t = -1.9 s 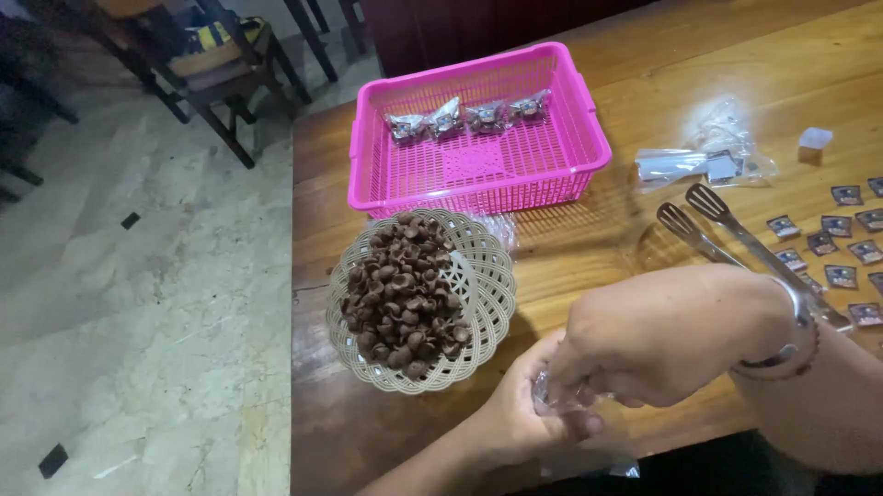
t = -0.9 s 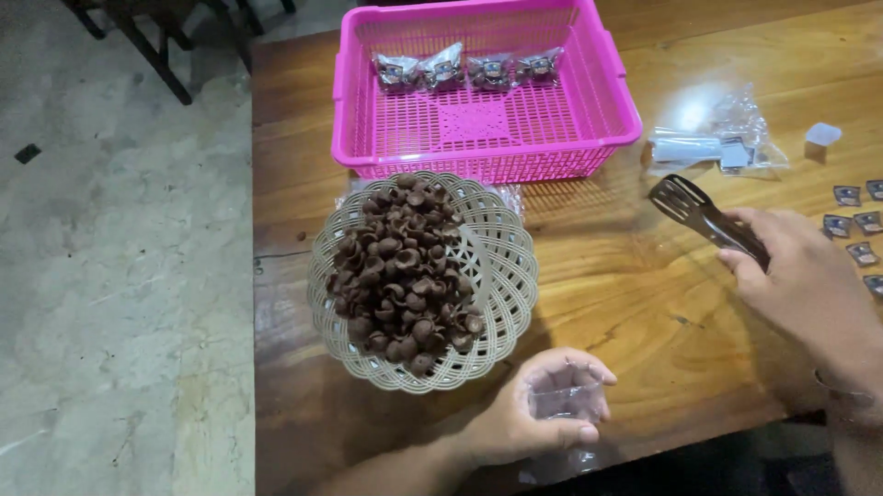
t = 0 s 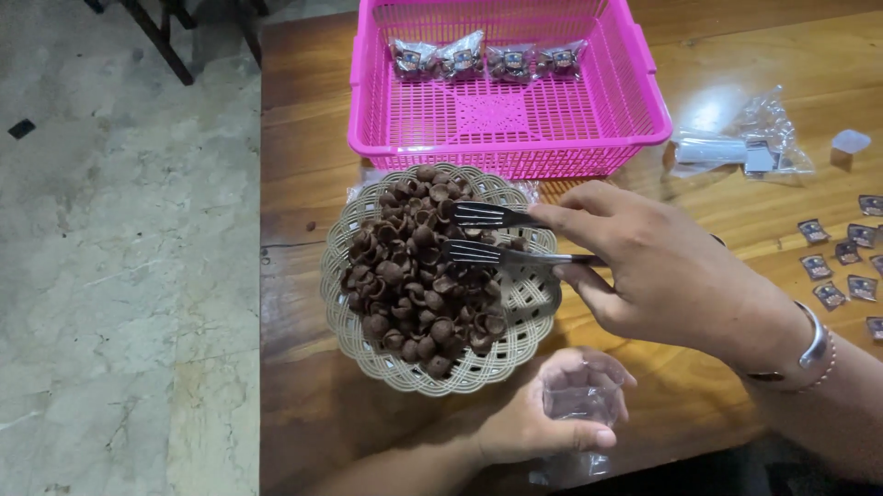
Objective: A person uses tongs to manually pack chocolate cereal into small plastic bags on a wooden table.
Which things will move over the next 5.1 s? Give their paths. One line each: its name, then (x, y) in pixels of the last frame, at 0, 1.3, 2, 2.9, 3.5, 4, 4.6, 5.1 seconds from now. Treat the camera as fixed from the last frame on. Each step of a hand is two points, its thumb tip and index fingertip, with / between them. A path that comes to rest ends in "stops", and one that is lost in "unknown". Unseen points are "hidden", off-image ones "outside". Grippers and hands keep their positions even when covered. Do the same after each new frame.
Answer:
metal slotted tongs: (559, 241) (698, 317) (605, 247) (671, 338) (709, 278) (629, 311) (730, 336) (656, 265)
small clear plastic bag: (579, 415) (570, 399) (574, 396) (568, 389) (589, 416) (595, 429) (580, 400) (572, 395)
left hand: (613, 441)/(623, 382) (613, 427)/(598, 354) (614, 433)/(611, 374) (608, 414)/(599, 358) (628, 455)/(627, 401) (636, 468)/(632, 423) (617, 442)/(614, 375) (609, 434)/(603, 364)
right hand: (558, 269)/(522, 211) (729, 335)/(661, 298) (615, 279)/(573, 213) (691, 365)/(641, 313) (710, 305)/(694, 249) (630, 338)/(595, 284) (746, 363)/(706, 306) (661, 295)/(634, 224)

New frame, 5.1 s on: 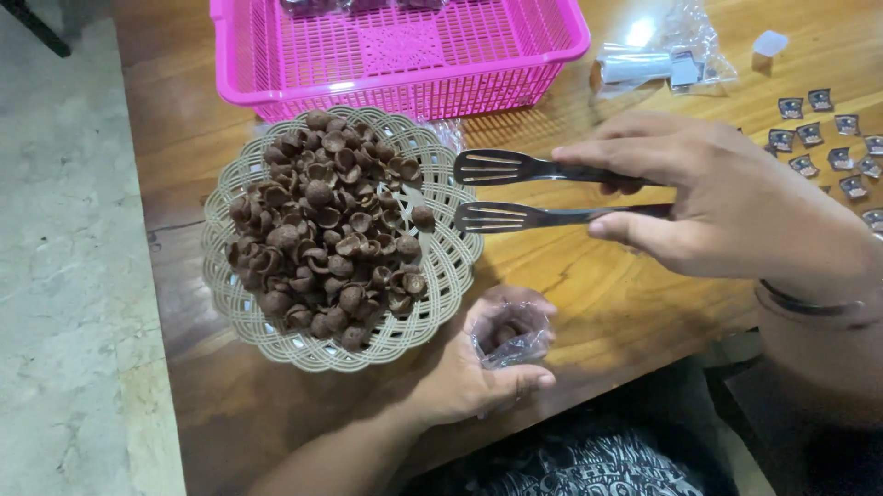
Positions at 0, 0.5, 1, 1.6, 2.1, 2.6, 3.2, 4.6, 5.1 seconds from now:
metal slotted tongs: (579, 194) (547, 205) (563, 170) (463, 169) (529, 202) (595, 258) (486, 218) (558, 229) (502, 222)
left hand: (549, 380)/(541, 309) (546, 366)/(537, 297) (545, 366)/(537, 298) (542, 365)/(535, 296) (538, 358)/(533, 291) (540, 364)/(527, 290) (541, 371)/(537, 302) (547, 383)/(541, 308) (542, 375)/(538, 297)
right hand: (588, 227)/(553, 152) (583, 224)/(535, 182) (586, 206)/(552, 124) (499, 188)/(459, 148) (554, 229)/(515, 184) (628, 288)/(570, 226) (516, 233)/(474, 195) (589, 261)/(538, 190) (533, 237)/(482, 205)

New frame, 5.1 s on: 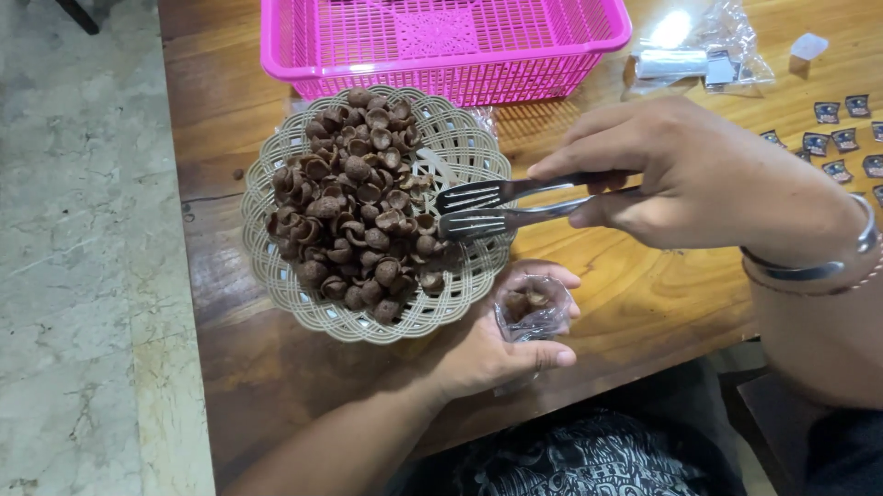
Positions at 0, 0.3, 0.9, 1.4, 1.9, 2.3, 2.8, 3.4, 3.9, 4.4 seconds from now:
metal slotted tongs: (552, 198) (633, 234) (562, 211) (569, 206) (638, 237) (557, 193) (636, 239) (710, 182) (737, 203) (737, 203)
small clear plastic bag: (531, 321) (530, 322) (531, 319) (531, 317) (529, 318) (531, 315) (527, 316) (545, 326) (577, 346) (601, 300)
left hand: (573, 358)/(572, 281) (569, 352)/(555, 281) (575, 353)/(570, 283) (574, 351)/(567, 278) (575, 352)/(569, 276) (573, 350)/(569, 278) (567, 350)/(560, 270) (567, 338)/(581, 279) (577, 321)/(590, 271) (586, 345)/(578, 270)
right hand: (573, 220)/(523, 185) (666, 259)/(602, 205) (586, 241)/(522, 182) (586, 227)/(545, 189) (674, 262)/(608, 205) (586, 212)/(539, 169) (673, 259)/(609, 212) (719, 206)/(722, 158) (605, 337)/(599, 321) (677, 278)/(654, 294)

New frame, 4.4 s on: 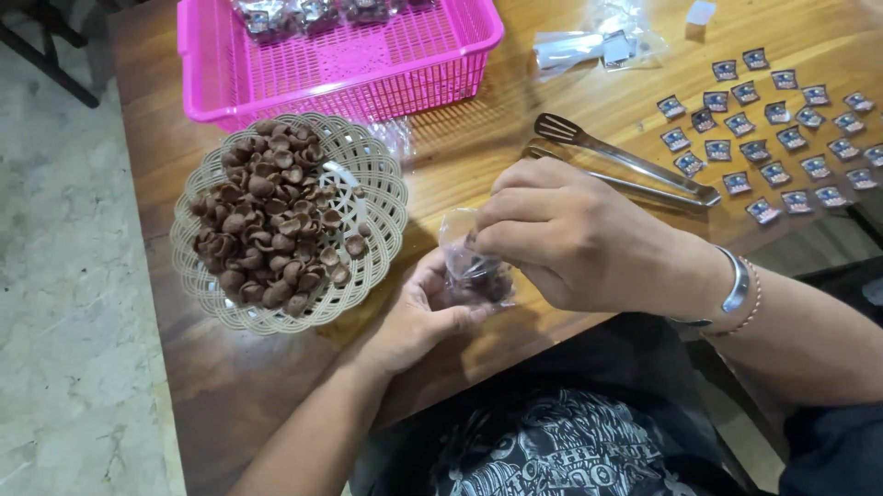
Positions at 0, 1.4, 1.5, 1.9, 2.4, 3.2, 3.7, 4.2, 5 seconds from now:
metal slotted tongs: (621, 169) (621, 169) (621, 169) (621, 169) (621, 169) (595, 155) (437, 181) (444, 178) (447, 187)
small clear plastic bag: (475, 267) (454, 261) (461, 263) (466, 256) (465, 260) (472, 257) (472, 253) (469, 254) (468, 260)
left hand: (486, 312)/(479, 248) (471, 269)/(476, 240) (472, 280)/(472, 239) (473, 287)/(478, 235) (478, 277)/(486, 238) (469, 287)/(472, 250) (472, 282)/(475, 246) (468, 279)/(469, 244) (466, 279)/(470, 247)
right hand: (496, 233)/(487, 251) (444, 266)/(448, 274) (462, 247)/(466, 270) (470, 237)/(457, 227) (462, 247)/(462, 251) (597, 168)/(596, 137) (450, 194)/(417, 160) (469, 185)/(441, 170) (471, 208)/(429, 162)

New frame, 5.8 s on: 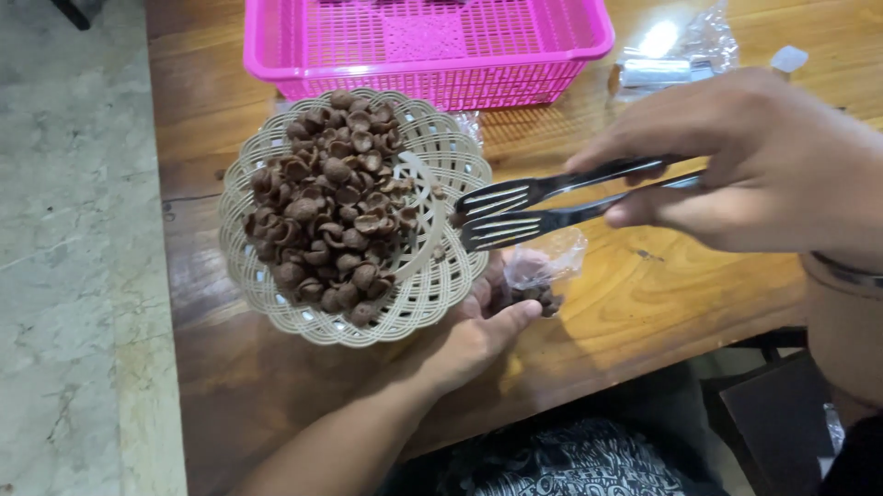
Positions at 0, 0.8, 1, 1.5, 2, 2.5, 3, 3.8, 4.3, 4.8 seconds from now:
metal slotted tongs: (579, 197) (578, 198) (529, 206) (636, 195) (712, 157) (715, 203) stops
small clear plastic bag: (539, 277) (540, 280) (538, 277) (537, 281) (537, 273) (562, 272) (583, 272) (593, 265) (591, 260) (587, 258)
left hand: (537, 303)/(530, 253) (536, 305)/(541, 260) (537, 304)/(544, 262) (536, 305)/(541, 259) (534, 300)/(538, 261) (563, 297)/(562, 271) (595, 249)/(598, 261) (603, 279)/(605, 285) (596, 267)/(599, 277) (592, 260)/(593, 278)
right hand: (609, 222)/(566, 177) (606, 228)/(569, 167) (555, 222)/(519, 182) (655, 211)/(627, 170) (716, 185)/(714, 125) (662, 248)/(686, 154) (573, 239)/(571, 253) (626, 149)/(620, 143) (637, 139)/(633, 134) (621, 178)/(623, 139)

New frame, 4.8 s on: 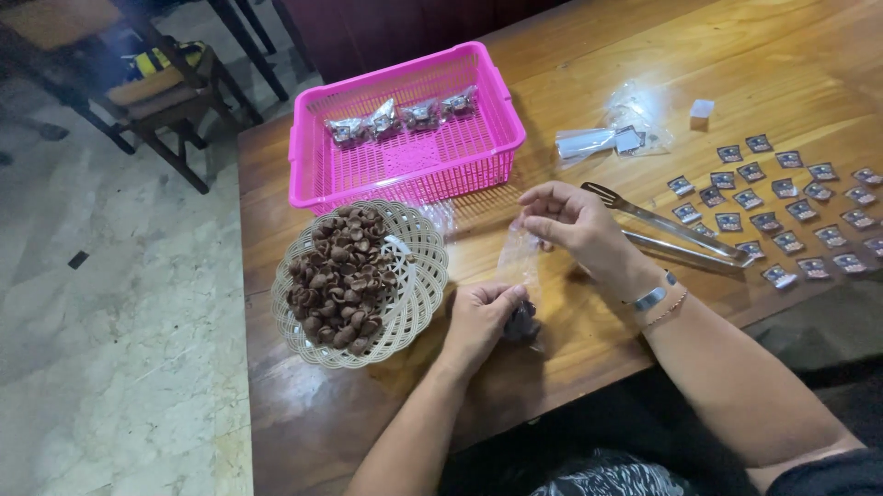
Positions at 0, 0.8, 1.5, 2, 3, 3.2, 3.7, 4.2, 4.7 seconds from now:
small clear plastic bag: (520, 285) (511, 283) (519, 287) (530, 293) (550, 299) (549, 309) (550, 305) (548, 312) (554, 304)
left hand: (530, 288)/(534, 301) (512, 274)/(529, 286) (536, 288)/(542, 314) (537, 294)/(534, 288) (540, 252)/(519, 234) (530, 233)/(521, 234) (514, 251)/(504, 235) (509, 244)/(501, 236) (523, 252)/(493, 236)
right hand: (522, 224)/(518, 199) (517, 238)/(521, 202) (517, 230)/(521, 220) (519, 245)/(513, 200) (545, 292)/(532, 260) (557, 292)/(533, 281) (547, 294)/(536, 271) (542, 270)/(529, 247) (542, 295)/(528, 242)

